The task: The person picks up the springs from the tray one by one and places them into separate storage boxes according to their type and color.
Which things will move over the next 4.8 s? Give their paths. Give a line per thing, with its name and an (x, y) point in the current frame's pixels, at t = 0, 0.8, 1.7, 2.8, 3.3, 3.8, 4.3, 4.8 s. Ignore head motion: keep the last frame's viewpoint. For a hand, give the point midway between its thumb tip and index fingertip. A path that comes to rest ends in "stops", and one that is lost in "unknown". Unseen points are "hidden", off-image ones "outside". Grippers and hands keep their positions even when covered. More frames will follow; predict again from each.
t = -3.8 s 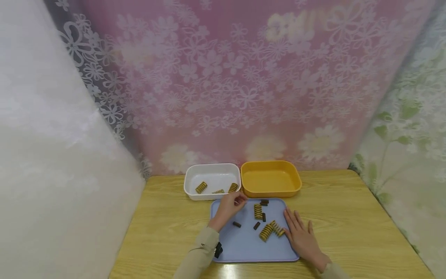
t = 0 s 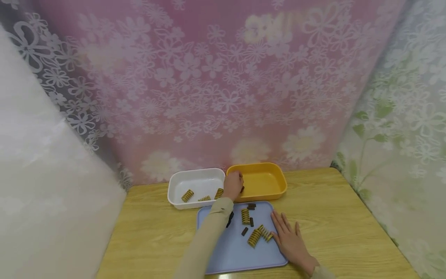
large yellow spring: (245, 217) (245, 217) (245, 215) (235, 209) (217, 193) (202, 186) (200, 190) (199, 191)
left hand: (246, 177) (244, 190) (251, 210) (243, 210) (226, 193) (208, 187) (205, 190) (212, 182)

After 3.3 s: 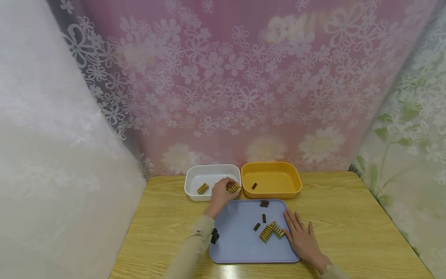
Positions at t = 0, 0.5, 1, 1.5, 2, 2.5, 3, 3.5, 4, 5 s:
large yellow spring: (232, 188) (217, 181) (215, 184) stops
small brown spring: (256, 226) (256, 226) (256, 226) (256, 226) (256, 226) (256, 226) (256, 225) (256, 224) (253, 206) (255, 180)
left hand: (241, 188) (223, 182) (220, 185) (228, 178) (238, 186) (253, 201) (265, 219) (263, 223) (260, 207) (260, 178)

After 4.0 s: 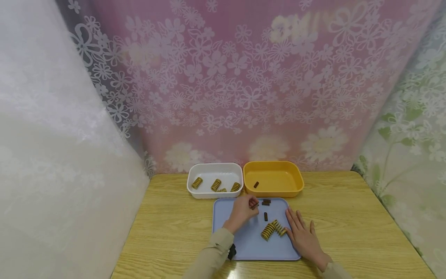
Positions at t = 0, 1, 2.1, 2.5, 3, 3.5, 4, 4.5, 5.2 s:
small brown spring: (254, 205) (257, 179) (262, 188) (265, 190) stops
small brown spring: (266, 216) (266, 216) (266, 216) (266, 216) (266, 216) (266, 216) (264, 215) (258, 207) (245, 193)
left hand: (262, 207) (262, 177) (269, 178) (268, 181) (271, 196) (272, 217) (271, 219) (267, 211) (254, 196)

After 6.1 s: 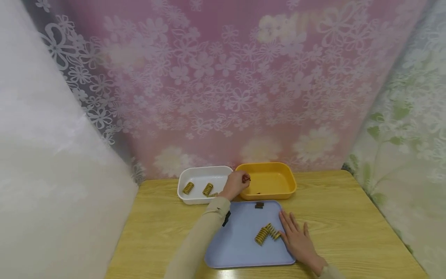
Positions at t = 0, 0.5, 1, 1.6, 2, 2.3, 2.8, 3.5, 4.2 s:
small brown spring: (247, 179) (252, 184) (253, 191) stops
small brown spring: (259, 207) (259, 207) (259, 207) (259, 207) (259, 207) (259, 207) (259, 207) (256, 206) (254, 190)
left hand: (254, 180) (257, 185) (259, 181) (260, 183) (264, 195) (267, 203) (266, 208) (265, 208) (263, 190)

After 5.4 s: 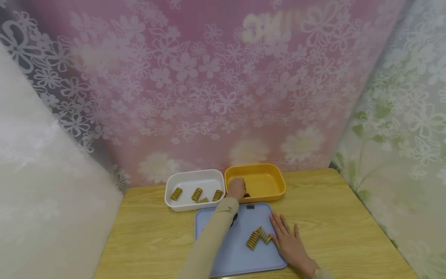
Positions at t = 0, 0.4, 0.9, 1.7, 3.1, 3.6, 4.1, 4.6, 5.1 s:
small brown spring: (250, 207) (250, 207) (250, 207) (250, 209) (244, 188) (243, 182) (245, 189) stops
left hand: (249, 187) (254, 186) (259, 198) (259, 210) (253, 188) (249, 182) (247, 185) (252, 179) (255, 185)

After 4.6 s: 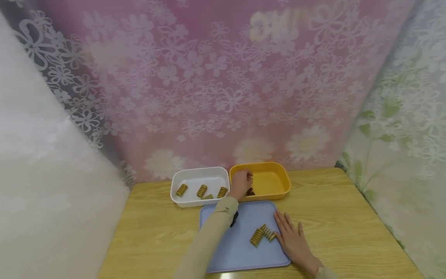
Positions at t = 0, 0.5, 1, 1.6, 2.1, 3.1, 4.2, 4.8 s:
large yellow spring: (256, 238) (256, 238) (256, 238) (257, 236) (252, 229) (218, 193) (194, 189) hidden
left hand: (257, 177) (259, 184) (262, 201) (264, 231) (259, 229) (224, 192) (200, 190) (209, 180)

